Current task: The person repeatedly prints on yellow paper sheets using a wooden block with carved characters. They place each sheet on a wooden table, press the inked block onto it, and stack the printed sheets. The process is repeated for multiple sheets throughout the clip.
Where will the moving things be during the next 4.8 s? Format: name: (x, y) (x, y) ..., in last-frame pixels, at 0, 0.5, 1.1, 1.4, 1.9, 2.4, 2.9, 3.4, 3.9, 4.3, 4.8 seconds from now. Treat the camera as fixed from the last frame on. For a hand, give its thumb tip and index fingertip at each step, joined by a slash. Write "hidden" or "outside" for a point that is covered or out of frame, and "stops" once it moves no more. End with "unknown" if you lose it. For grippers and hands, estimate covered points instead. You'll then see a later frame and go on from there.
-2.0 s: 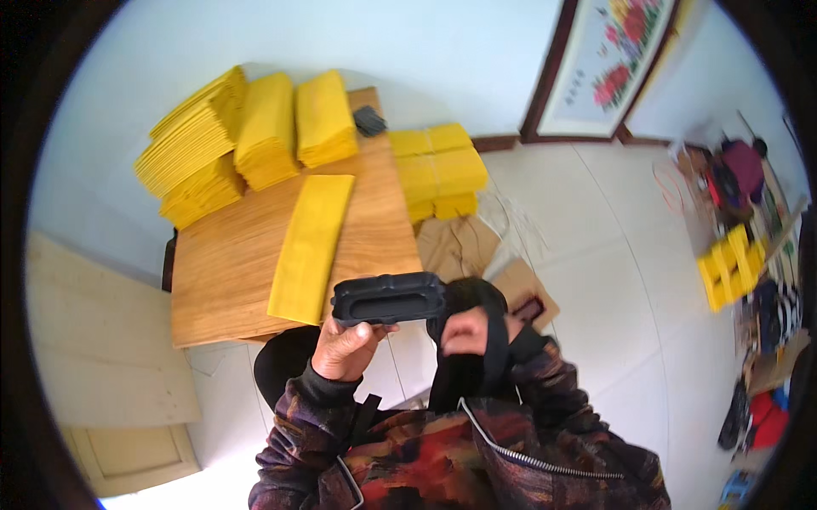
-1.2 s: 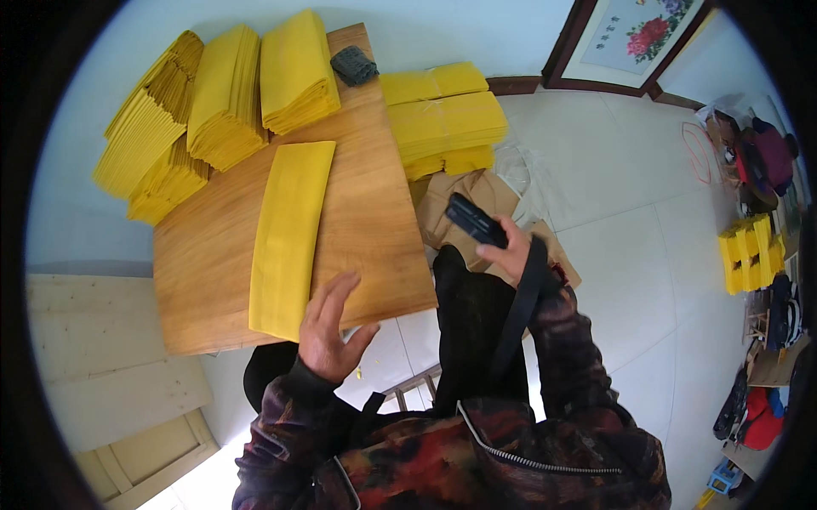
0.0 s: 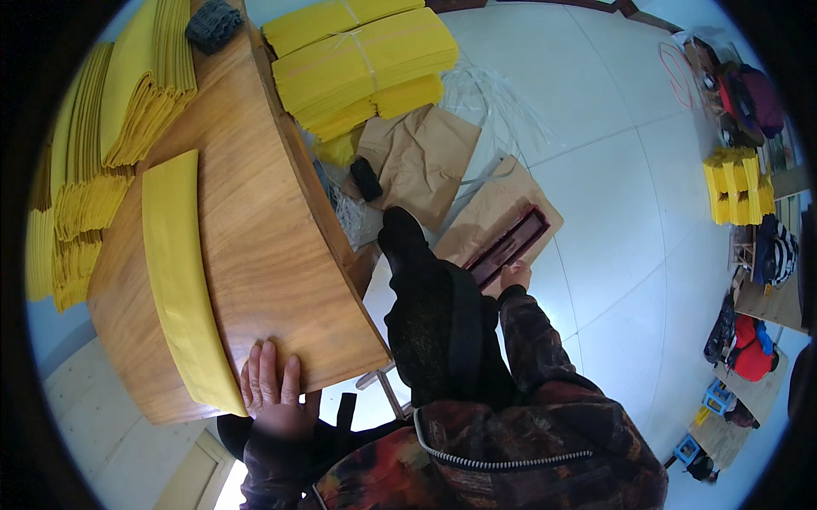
carved wooden printing block: (507, 250) (507, 250) (507, 250) (507, 250) (507, 250) (507, 250) (507, 250) (507, 250) (474, 210) stops
dark red ink tray: (508, 251) (508, 251) (508, 251) (508, 251) (517, 232) (470, 189) (472, 209) (475, 202) stops
brown paper mat: (495, 226) (495, 226) (495, 226) (495, 226) (501, 205) (463, 174) (481, 189) (480, 179) stops
white packing strap: hidden hidden (475, 205) (475, 205) (471, 192) (398, 146) (425, 141) stops
left hand: (307, 378)/(291, 358) (312, 383)/(298, 365) (333, 397)/(296, 358) (323, 394)/(291, 363) (320, 394)/(295, 375) (329, 396)/(298, 369) (327, 394)/(298, 362) (255, 391)/(207, 356) (236, 374)/(190, 339) stops
right hand: (504, 265)/(518, 262) (498, 258)/(505, 264) (480, 254)/(486, 249) (466, 233)/(476, 220) (473, 216)/(475, 216) (423, 212)/(429, 211) (472, 234)/(480, 225) (472, 219)/(481, 211) (464, 228)/(471, 227) (463, 221)/(473, 222) (459, 221)/(471, 224)

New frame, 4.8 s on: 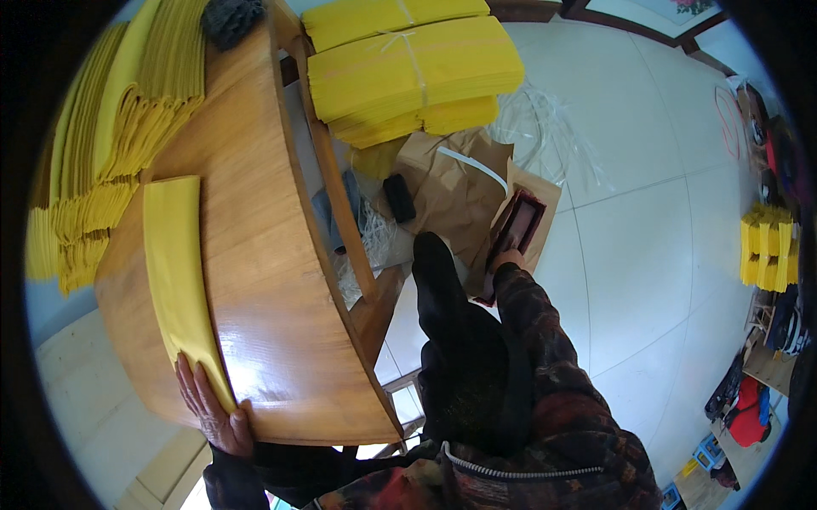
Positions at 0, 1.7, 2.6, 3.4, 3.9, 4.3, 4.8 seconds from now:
carved wooden printing block: (511, 245) outside outside outside outside outside hidden
right hand: (493, 252)/(505, 257) (622, 475)/(605, 446) (636, 436)/(617, 403) (415, 466)/outside (458, 484)/outside outside outside

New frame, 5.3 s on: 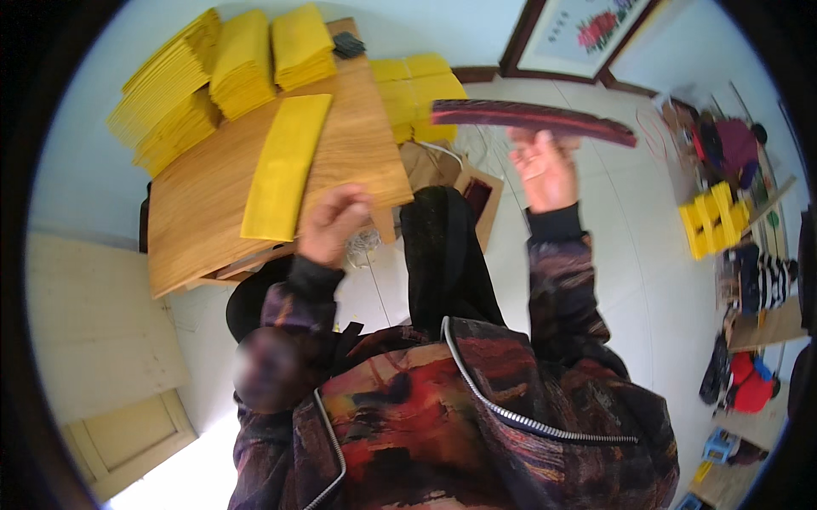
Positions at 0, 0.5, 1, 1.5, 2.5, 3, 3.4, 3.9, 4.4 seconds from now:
carved wooden printing block: (536, 120) (497, 225) (474, 226) (475, 228) (472, 228) (482, 230) (542, 157) (434, 141) (357, 155)
left hand: (360, 210)/(359, 192) (285, 233)/(278, 201) (288, 233)/(272, 205) (284, 234)/(267, 208) unknown
right hand: (544, 136)/(539, 134) (497, 224)/(508, 227) (473, 223)/(484, 228) (471, 225)/(479, 230) (464, 224)/(475, 229) (479, 232)/(486, 232) (552, 158)/(539, 151) (447, 139)/(422, 136) (356, 164)/(345, 159)

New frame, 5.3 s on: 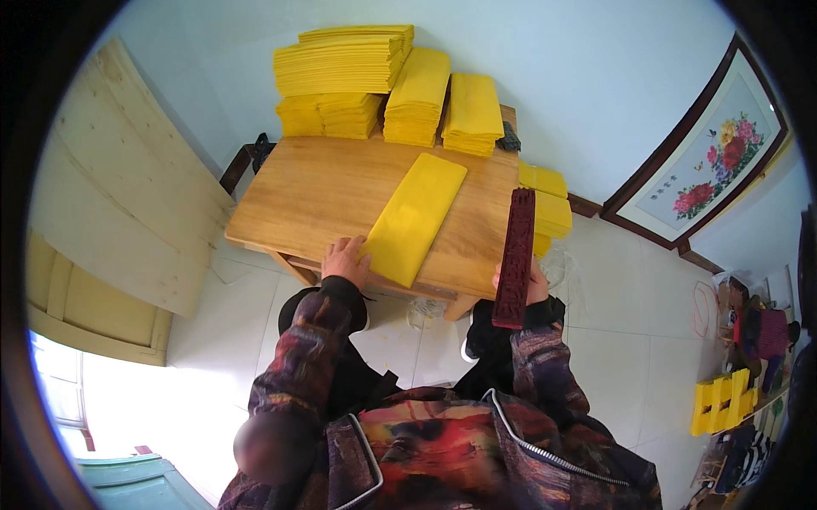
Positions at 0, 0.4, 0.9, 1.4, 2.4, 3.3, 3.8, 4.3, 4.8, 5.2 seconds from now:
carved wooden printing block: (514, 258) (510, 248) (441, 218) (438, 217) (436, 222) (434, 223) (526, 204) (550, 272) (544, 278) (537, 276)
folded yellow paper sheet: (415, 218) (430, 224) (432, 225) stops
left hand: (364, 256)/(361, 244) (405, 278)/(402, 264) (410, 286)/(401, 268) (416, 292)/(403, 268) (417, 291)/(403, 269) (443, 322)/(451, 291) (445, 322)/(451, 290) (395, 235)/(387, 228) (403, 227)/(394, 228) (407, 227)/(399, 226)
right hand: (534, 251)/(514, 251) (532, 235)/(515, 228) (442, 205)/(457, 203) (436, 205)/(453, 203) (431, 208)/(448, 204) (430, 208)/(442, 202) (542, 187)/(527, 182) (565, 264)/(547, 264) (561, 272)/(543, 271) (551, 266)/(535, 268)

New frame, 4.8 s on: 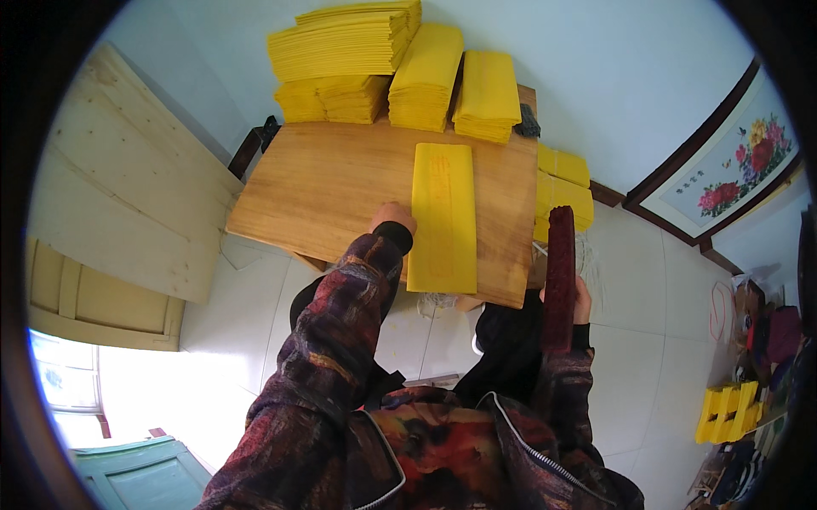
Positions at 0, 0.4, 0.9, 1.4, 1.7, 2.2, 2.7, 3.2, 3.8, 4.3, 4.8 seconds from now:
folded yellow paper sheet: (443, 217) (446, 216) (434, 211) (305, 205) (285, 199) (280, 189) stops
stack of yellow paper sheets: (488, 96) (488, 96) (488, 96) (488, 96) (488, 96) (488, 96) (491, 95) (490, 95) (490, 95) (479, 130) (464, 210)
left hand: (410, 217)/(402, 218) (415, 217)/(407, 216) (404, 211)/(398, 211) (283, 206)/(274, 207) (256, 191)/(253, 187) (443, 155)/(436, 140) (468, 134)/(453, 118) (461, 134)/(456, 130) (463, 137)/(460, 139) (447, 189)/(446, 188) (422, 299)/(425, 294)

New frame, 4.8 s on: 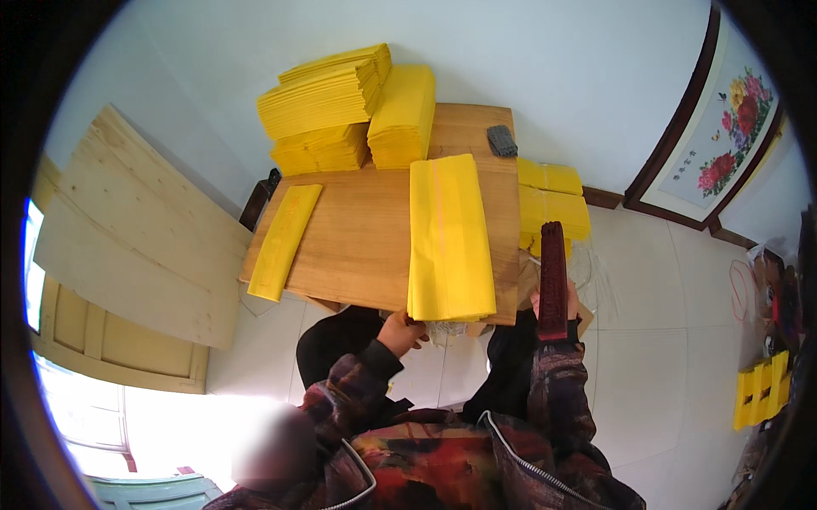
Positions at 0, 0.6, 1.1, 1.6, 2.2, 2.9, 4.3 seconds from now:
carved wooden printing block: (553, 280) (611, 314) (553, 348) (549, 346) (563, 349) (590, 271) (460, 243)
left hand: (422, 327)/(425, 322) (397, 266)/(397, 251) (360, 291)/(355, 278) (344, 297)/(339, 284) (348, 299)/(343, 286) (407, 262)/(408, 249) (414, 274)/(404, 255)
right hand: (562, 277)/(551, 275) (625, 307)/(616, 308) (554, 342)/(562, 348) (547, 343)/(554, 345) (563, 345)/(570, 350) (607, 268)/(586, 264) (452, 227)/(467, 214)

